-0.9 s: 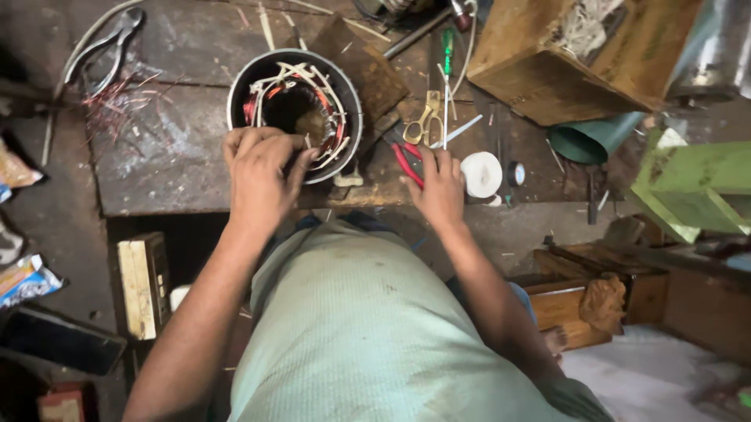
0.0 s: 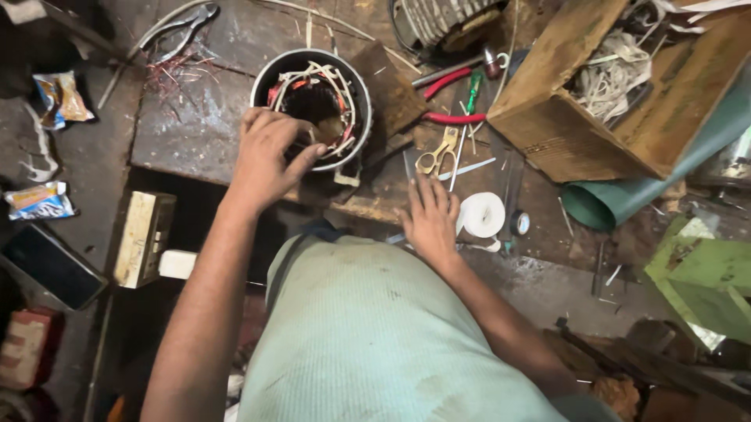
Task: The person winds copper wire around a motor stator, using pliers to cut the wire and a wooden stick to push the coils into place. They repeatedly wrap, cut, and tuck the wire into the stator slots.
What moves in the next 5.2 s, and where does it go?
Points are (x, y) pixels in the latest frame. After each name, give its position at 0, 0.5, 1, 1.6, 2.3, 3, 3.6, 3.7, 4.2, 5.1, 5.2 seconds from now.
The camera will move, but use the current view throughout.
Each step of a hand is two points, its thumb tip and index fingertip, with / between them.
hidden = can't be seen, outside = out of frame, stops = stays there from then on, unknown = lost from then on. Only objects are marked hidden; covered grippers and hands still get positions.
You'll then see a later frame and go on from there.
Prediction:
dark flat scraping blade: (411, 173) (406, 212) outside (318, 219) (312, 228) (314, 234) (343, 200) (346, 196) (321, 217) (318, 210) (307, 225)
white-sleeved copper lead wire: hidden hidden (287, 150) (301, 185) (300, 186) (298, 193) (298, 167) (298, 167) (309, 191) (305, 180) (305, 181)
left hand: (322, 152)/(308, 134) (314, 132)/(312, 121) (288, 170)/(289, 171) (287, 223)/(296, 221) (291, 225)/(298, 221) (296, 234)/(297, 227) (265, 187)/(316, 199) (260, 178)/(313, 193) (290, 248)/(297, 225) (286, 249)/(287, 240) (287, 249)/(288, 240)
right hand: (396, 209)/(412, 176) (427, 229)/(422, 211) outside/(744, 250) (338, 221)/(337, 211) (332, 226)/(328, 215) (331, 237)/(328, 228) (360, 211)/(360, 199) (362, 210)/(362, 199) (339, 222)/(337, 207) (332, 218)/(328, 210) (330, 228)/(326, 219)

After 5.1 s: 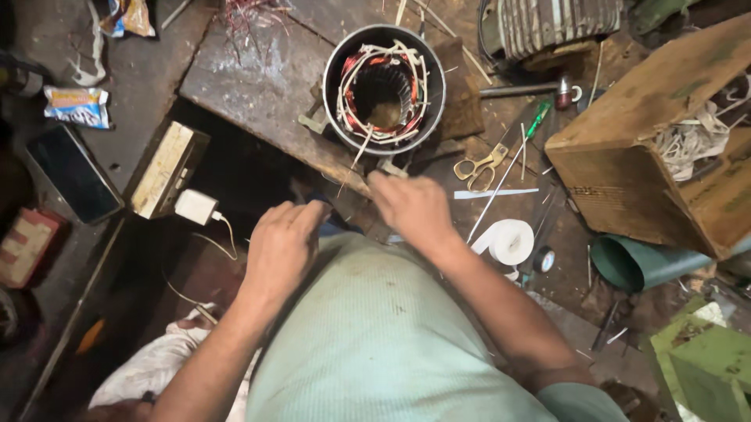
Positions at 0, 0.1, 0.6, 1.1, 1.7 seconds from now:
dark flat scraping blade: (356, 195) (340, 207) (351, 189) (351, 193) (369, 183)
left hand: (317, 225)/(320, 217) (317, 226)/(321, 218) (311, 224)/(320, 197) (308, 219)/(312, 209) (313, 217)/(318, 201)

